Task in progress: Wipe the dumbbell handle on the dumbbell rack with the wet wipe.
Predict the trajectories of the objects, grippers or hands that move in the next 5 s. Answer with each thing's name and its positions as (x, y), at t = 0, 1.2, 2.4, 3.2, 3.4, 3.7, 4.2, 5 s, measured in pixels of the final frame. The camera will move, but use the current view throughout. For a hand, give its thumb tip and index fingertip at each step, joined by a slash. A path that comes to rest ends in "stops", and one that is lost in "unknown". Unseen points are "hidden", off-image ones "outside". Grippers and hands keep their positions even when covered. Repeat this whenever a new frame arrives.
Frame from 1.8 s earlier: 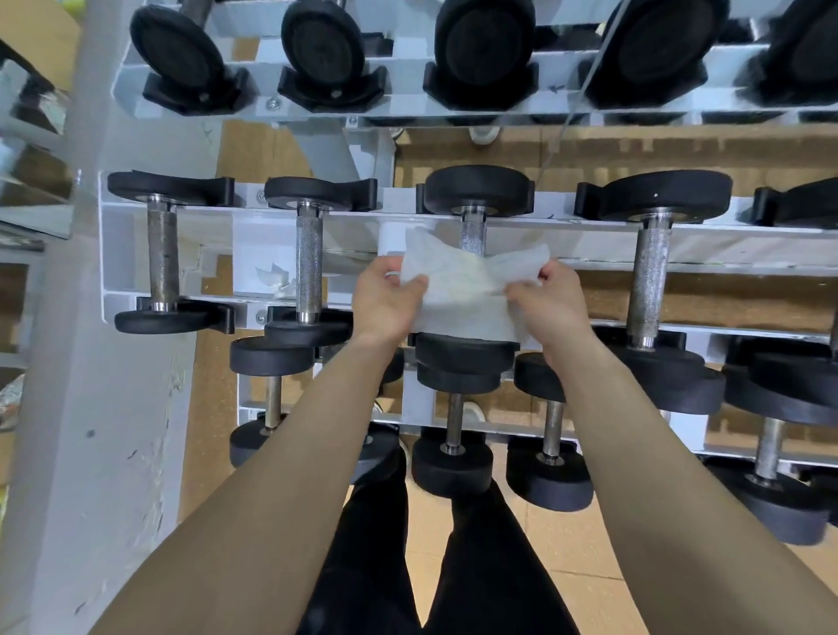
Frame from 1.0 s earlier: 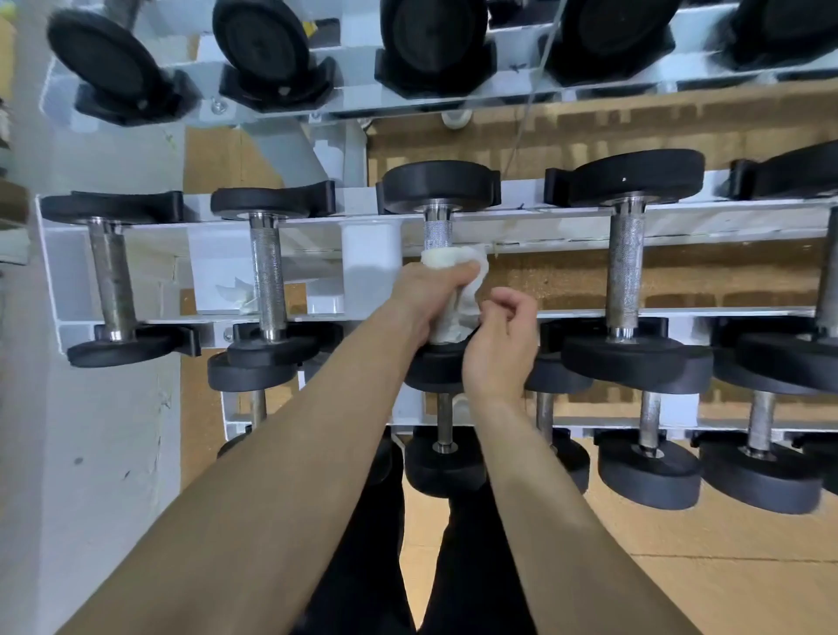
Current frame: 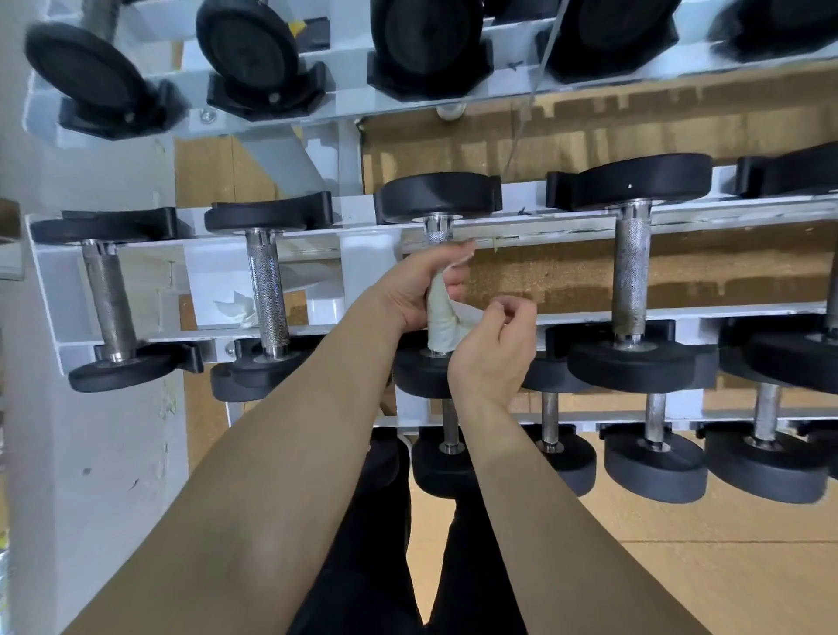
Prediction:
white wet wipe: (446, 312) (439, 284) (435, 299) (461, 298) (457, 293) (445, 309) (445, 326) (445, 345)
left hand: (478, 249)/(464, 261) (404, 299)/(399, 321) (424, 271)/(430, 289) (403, 279)/(400, 302) (408, 271)/(411, 294) (411, 288)/(416, 307) (415, 321)/(409, 347) (417, 316)/(417, 331)
right hand: (503, 306)/(494, 301) (475, 315)/(468, 339) (454, 295)/(459, 305) (483, 288)/(478, 283) (469, 291)/(461, 284) (450, 315)/(446, 311) (444, 318)/(443, 315) (441, 345)/(434, 342)

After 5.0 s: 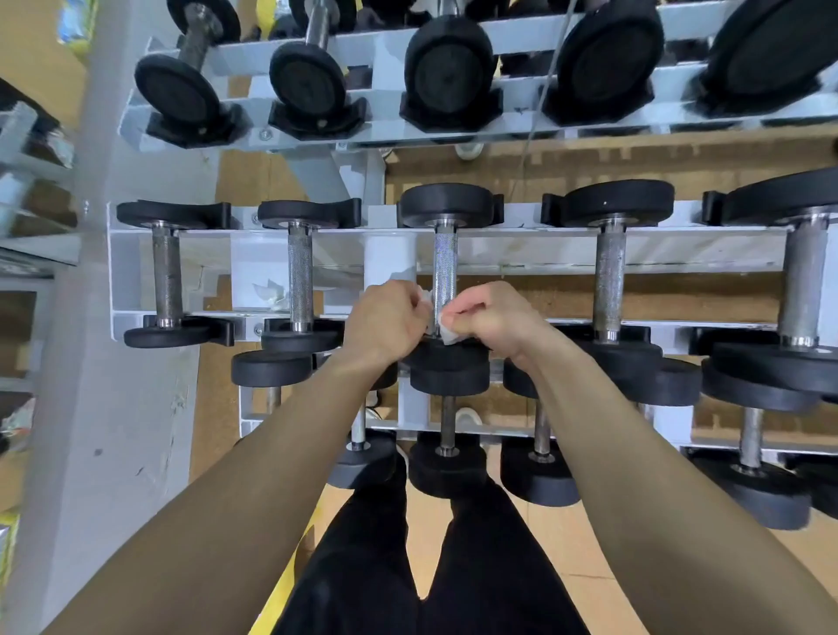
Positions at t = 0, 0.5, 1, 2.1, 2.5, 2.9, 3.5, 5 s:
white wet wipe: (446, 326) (440, 356) (447, 348) (676, 298) (626, 280) (648, 287) (619, 261) (590, 268)
left hand: (425, 302)/(424, 316) (409, 301)/(436, 332) (432, 342)/(429, 300) (640, 265)/(630, 261) (570, 279)/(553, 271) (577, 227)/(611, 269) (558, 266)/(542, 256) (546, 275)/(558, 282)
right hand: (443, 325)/(438, 320) (463, 338)/(441, 344) (514, 409)/(498, 412) (700, 268)/(684, 260) (670, 254)/(652, 245) (665, 244)/(641, 240) (673, 249)/(673, 222) (577, 234)/(567, 244)

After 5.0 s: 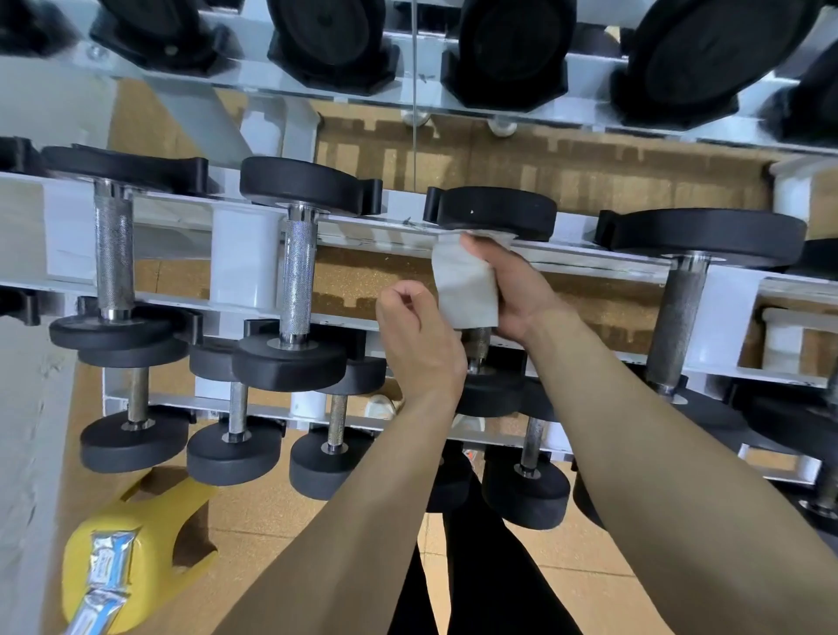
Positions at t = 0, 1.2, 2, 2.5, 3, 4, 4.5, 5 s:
white wet wipe: (465, 283) (465, 284) (473, 301) (488, 275) (496, 290) (505, 277) (495, 304) (493, 273)
left hand: (411, 287)/(427, 296) (414, 288)/(431, 294) (417, 287)/(434, 294) (493, 289)/(479, 290) (538, 277)/(523, 287) (538, 248)/(522, 257) (538, 313)/(524, 311) (520, 292)/(490, 290)
right hand: (453, 242)/(445, 252) (447, 246)/(446, 253) (446, 306)/(440, 307) (553, 309)/(499, 309) (557, 315)/(541, 311) (547, 338)/(530, 336) stops

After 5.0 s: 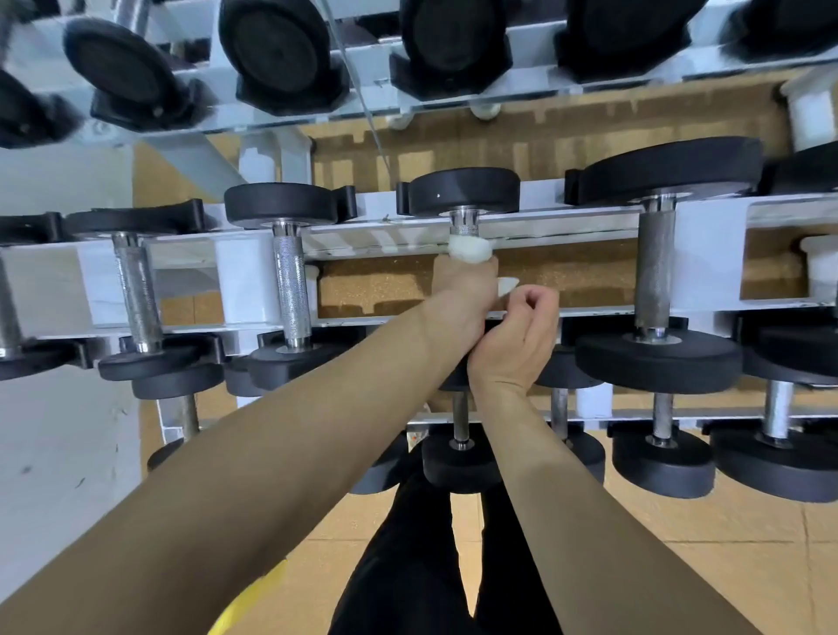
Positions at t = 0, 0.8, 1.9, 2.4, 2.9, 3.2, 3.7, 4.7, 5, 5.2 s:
white wet wipe: (470, 251) (460, 308) (450, 293) (457, 298) (468, 314) (458, 316) (467, 314) (466, 315) (465, 254) (460, 278)
left hand: (497, 265)/(472, 268) (414, 300)/(406, 284) (407, 308)/(407, 302) (400, 304)/(410, 302) (462, 313)/(448, 306) (439, 314)/(434, 316) (449, 310)/(442, 309) (444, 301)/(441, 303) (426, 245)/(418, 246) (438, 274)/(433, 269)
right hand: (520, 300)/(507, 300) (504, 291)/(504, 295) (420, 311)/(438, 303) (419, 253)/(435, 264) (487, 286)/(473, 273) (481, 327)/(478, 294) (500, 298)/(495, 295) (502, 309)/(494, 293) (524, 246)/(514, 237) (496, 264)/(488, 261)

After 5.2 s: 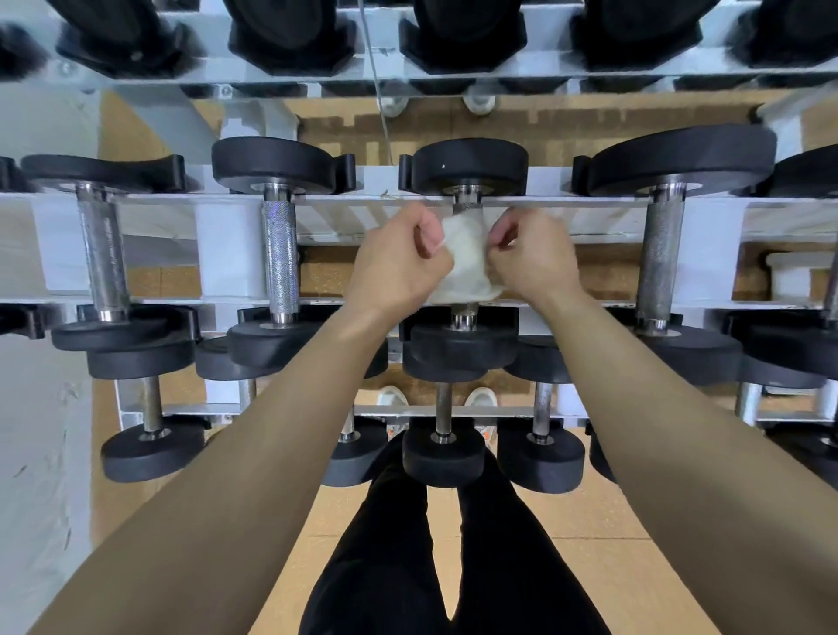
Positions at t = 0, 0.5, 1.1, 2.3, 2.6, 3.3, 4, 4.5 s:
white wet wipe: (463, 259) (460, 290) (454, 308) (441, 284) (446, 223) (453, 224) (481, 249) (487, 220)
left hand: (442, 252)/(438, 245) (430, 267)/(430, 263) (416, 314)/(418, 314) (386, 294)/(403, 288) (379, 309)/(392, 304) (376, 309)/(390, 304) (396, 282)/(413, 275) (397, 282)/(414, 276)
right hand: (499, 248)/(492, 244) (481, 299)/(486, 287) (493, 310)/(494, 311) (478, 305)/(455, 309) (468, 247)/(451, 251) (491, 256)/(456, 254) (489, 299)/(481, 230) (490, 245)/(484, 219)

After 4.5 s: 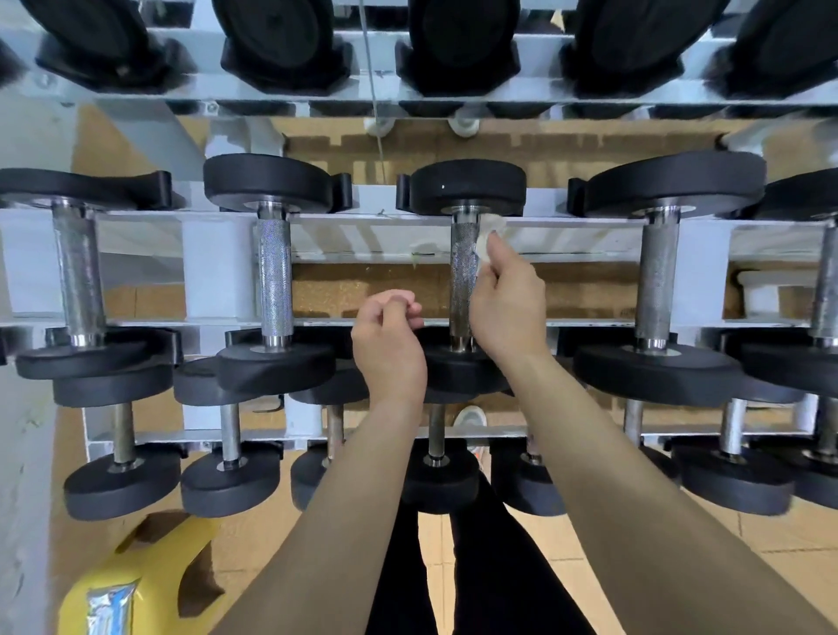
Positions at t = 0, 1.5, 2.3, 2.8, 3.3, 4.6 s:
white wet wipe: (487, 240) (443, 253) (447, 309) (448, 294) (523, 326) outside
left hand: (397, 302)/(414, 296) (450, 229)/(454, 244) (441, 305)/(457, 315) (428, 299)/(444, 287) (499, 352)/(531, 298) outside/(832, 335)
right hand: (491, 264)/(483, 238) (506, 308)/(503, 290) (510, 314)/(498, 308) (511, 302)/(499, 305) (544, 305)/(520, 311) (815, 332)/outside

